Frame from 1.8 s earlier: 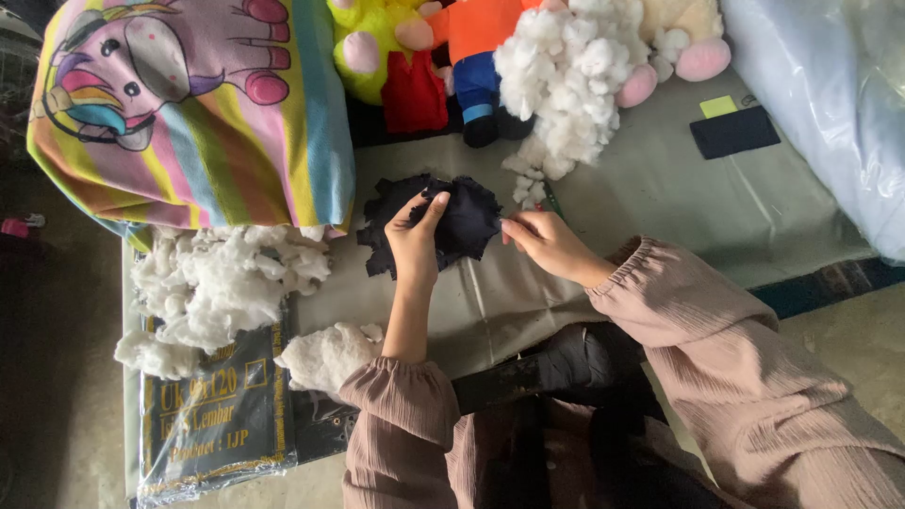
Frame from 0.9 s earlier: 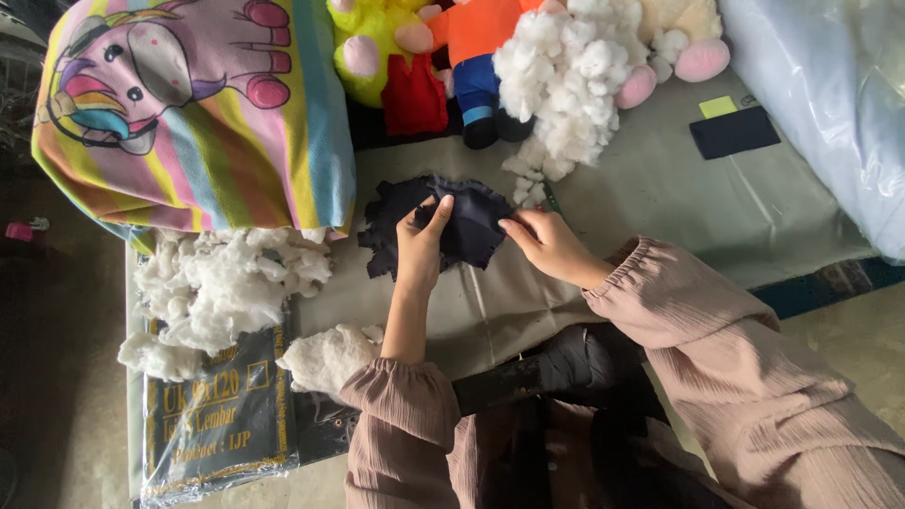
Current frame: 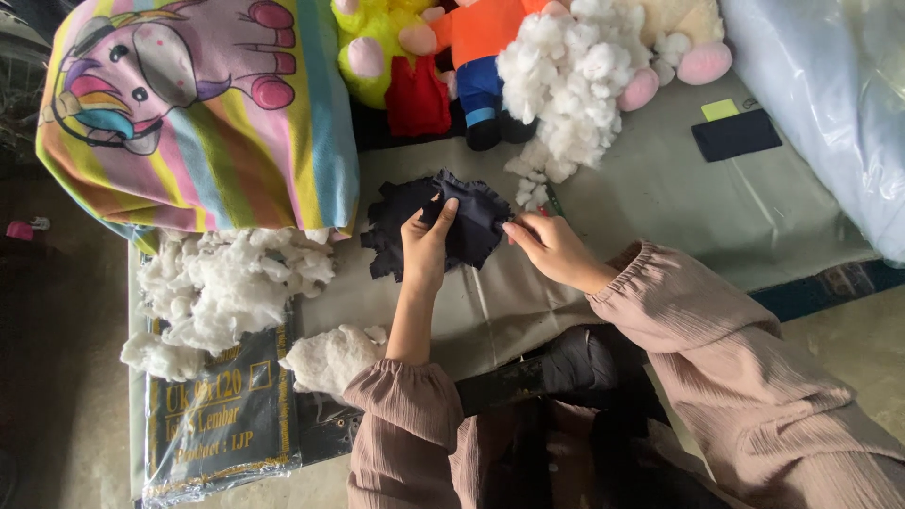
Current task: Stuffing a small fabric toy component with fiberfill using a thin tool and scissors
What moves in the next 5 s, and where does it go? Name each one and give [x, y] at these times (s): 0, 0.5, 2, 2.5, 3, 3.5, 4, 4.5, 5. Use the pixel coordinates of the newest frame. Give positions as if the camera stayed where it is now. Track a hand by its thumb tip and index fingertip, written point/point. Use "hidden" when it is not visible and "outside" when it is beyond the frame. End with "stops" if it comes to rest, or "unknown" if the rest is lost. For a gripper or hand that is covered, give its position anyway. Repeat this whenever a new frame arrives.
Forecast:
left hand: [454, 205]/[452, 202] [430, 193]/[421, 188] [456, 202]/[452, 215] [427, 201]/[433, 201] [453, 197]/[448, 182] [428, 202]/[423, 200] [448, 202]/[445, 204] [455, 197]/[453, 205] [441, 198]/[437, 204]

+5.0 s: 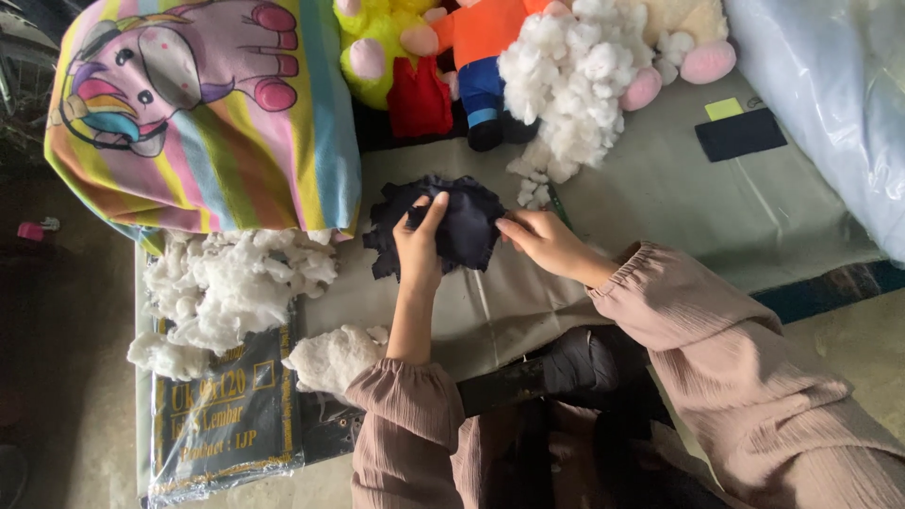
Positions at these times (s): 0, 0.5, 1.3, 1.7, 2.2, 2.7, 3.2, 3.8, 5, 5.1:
dark navy fabric toy piece: [465, 223] [429, 223] [510, 260] [512, 261] [499, 278] [504, 281] [504, 281] [499, 273] [495, 207] [495, 206]
thin purple stuffing tool: hidden [498, 232] hidden hidden [535, 250] stops
small white fiberfill tuft: [533, 194] [533, 194] [520, 181] [559, 174] [541, 192] [504, 193] [512, 207] hidden hidden hidden
left hand: [443, 199]/[439, 204] [400, 197]/[401, 203] [498, 216]/[490, 218] [484, 221]/[491, 219] [507, 233]/[500, 222] [506, 232]/[503, 202] [503, 229]/[499, 213] [481, 236]/[483, 216] [493, 214]/[456, 174] [488, 216]/[457, 177]
right hand: [501, 222]/[506, 241] [529, 208]/[540, 224] [527, 168]/[513, 164] [555, 158]/[552, 147] [526, 198]/[521, 177] [526, 187]/[507, 182] [516, 209]/[513, 188] [517, 201]/[511, 201] [496, 199]/[503, 185] [495, 208]/[507, 166]

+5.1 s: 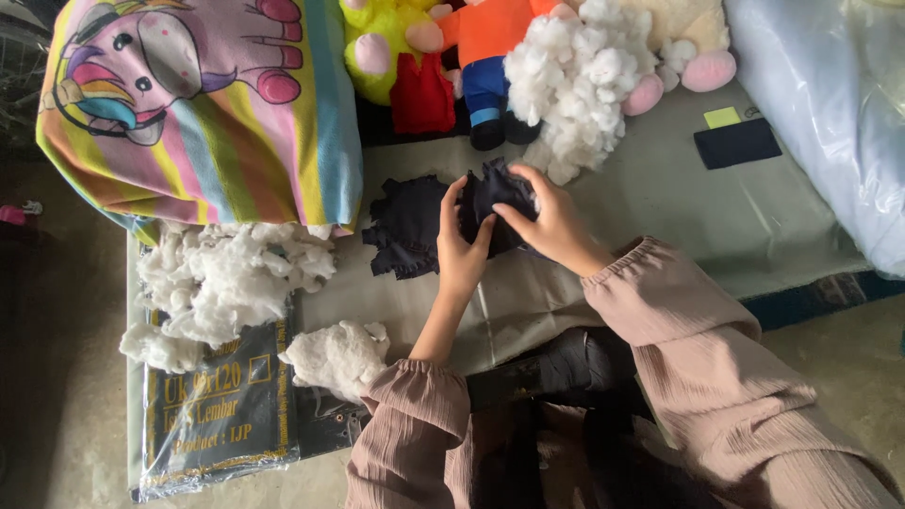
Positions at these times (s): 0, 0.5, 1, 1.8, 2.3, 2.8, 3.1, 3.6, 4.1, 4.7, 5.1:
dark navy fabric toy piece: [496, 205] [481, 195] [491, 188] [501, 195] [499, 199] [495, 208] [514, 198] [483, 191] [486, 192] [484, 190] [462, 194]
small white fiberfill tuft: hidden hidden hidden hidden [529, 210] [537, 191] [496, 216] [499, 211] [504, 212] hidden hidden
left hand: [489, 215]/[459, 176] [473, 209]/[448, 176] [516, 232]/[477, 178] [484, 218]/[485, 212] [491, 217]/[492, 212] [490, 213]/[490, 210] [503, 221]/[501, 220] [486, 211]/[487, 203] [492, 214]/[493, 210] [485, 202]/[478, 191] [486, 201]/[477, 204]
right hand: [496, 207]/[509, 166] [479, 241]/[462, 217] [512, 187]/[520, 199] [494, 208]/[507, 216] [490, 222]/[495, 215] [530, 208]/[539, 175] [502, 221]/[492, 212] [507, 215]/[495, 199] [503, 209]/[509, 201] [507, 216]/[508, 195] [501, 212]/[498, 197]

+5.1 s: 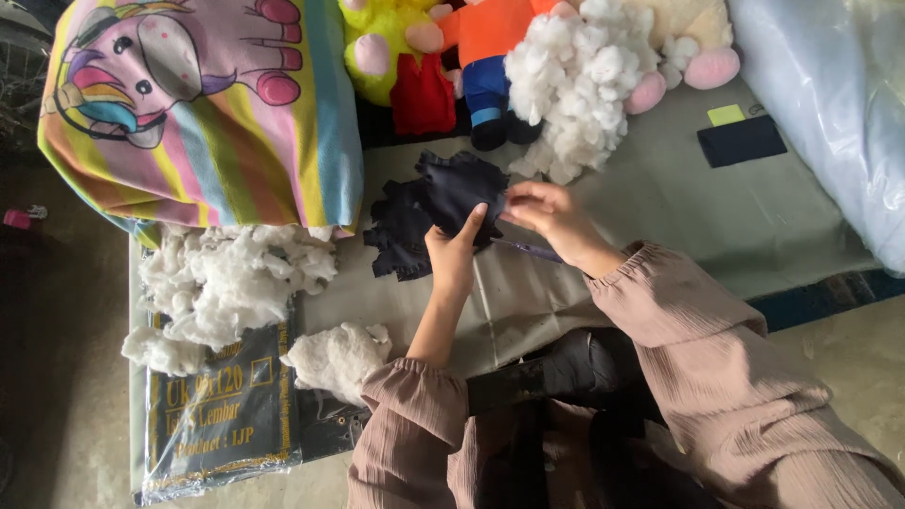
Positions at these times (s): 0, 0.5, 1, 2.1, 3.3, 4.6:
dark navy fabric toy piece: [462, 195] [483, 196] [486, 199] [467, 201] [495, 206] [491, 206]
left hand: [487, 202]/[478, 205] [509, 214]/[497, 217] [515, 205]/[504, 215] [458, 207]/[453, 213] [496, 210]/[487, 216] [485, 214]/[485, 231]
right hand: [502, 212]/[499, 197] [495, 215]/[506, 151] [501, 223]/[501, 190] [516, 208]/[502, 207] [515, 197]/[531, 229] [501, 216]/[493, 199]

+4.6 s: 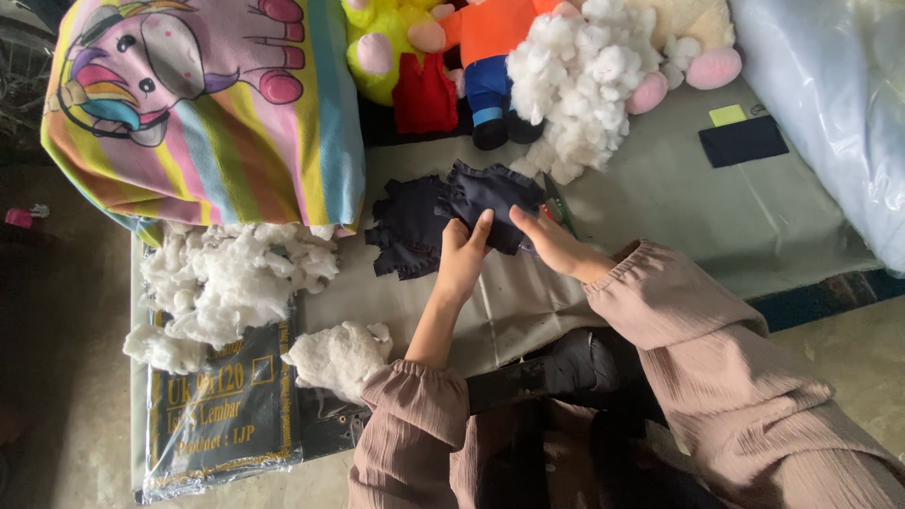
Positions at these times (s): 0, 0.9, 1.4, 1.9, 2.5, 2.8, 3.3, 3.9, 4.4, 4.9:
dark navy fabric toy piece: [493, 205] [479, 213] [490, 218] [491, 218] [492, 219] [492, 220] [493, 219] [510, 230] stops
left hand: [487, 213]/[487, 230] [457, 210]/[456, 224] [472, 211]/[471, 228] [474, 211]/[474, 228] [475, 213]/[474, 228] [475, 211]/[474, 226] [475, 211]/[474, 226] [497, 212]/[496, 225] stops
right hand: [504, 214]/[495, 197] [559, 161]/[554, 149] [580, 153]/[580, 146] [581, 149]/[585, 134] [585, 161]/[582, 156] [581, 174]/[569, 158] [583, 163]/[585, 152] [531, 185]/[525, 178] [510, 209]/[505, 197] [516, 191]/[511, 190]

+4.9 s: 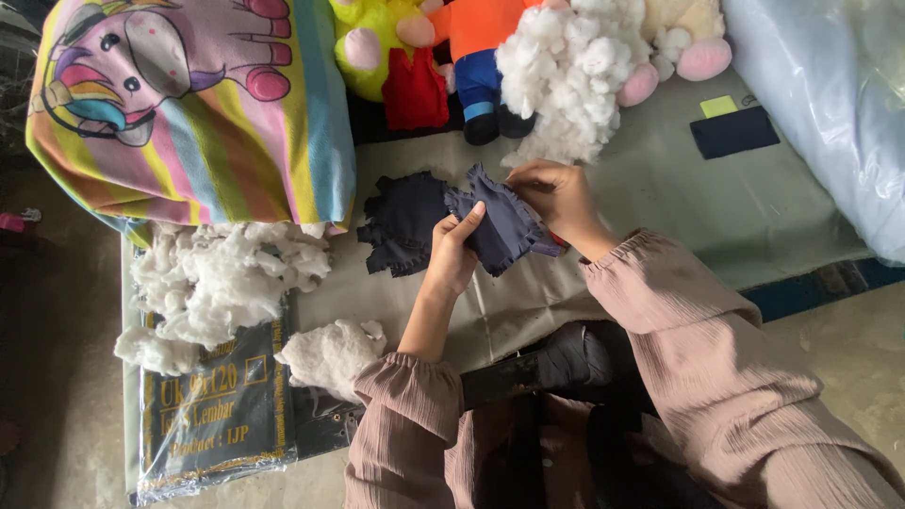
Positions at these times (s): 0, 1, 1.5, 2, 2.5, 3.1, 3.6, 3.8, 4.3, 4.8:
dark navy fabric toy piece: [498, 221] [504, 223] [503, 222] [507, 226] [501, 233] [497, 232] [479, 214] [481, 209] [475, 208] [473, 203]
left hand: [482, 205]/[487, 222] [491, 207]/[492, 224] [492, 205]/[491, 221] [494, 208]/[495, 225] [500, 215]/[498, 235] [494, 213]/[496, 229] [463, 199]/[473, 193] [463, 200]/[470, 197] [456, 196]/[458, 198] [468, 207]/[458, 203]
right hand: [505, 187]/[501, 186] [511, 188]/[502, 185] [512, 178]/[511, 173] [523, 172]/[521, 164] [553, 141]/[553, 133] [503, 219]/[501, 224] [572, 160]/[569, 150] [560, 173]/[561, 145] [567, 163]/[562, 148] [564, 147]/[550, 136]

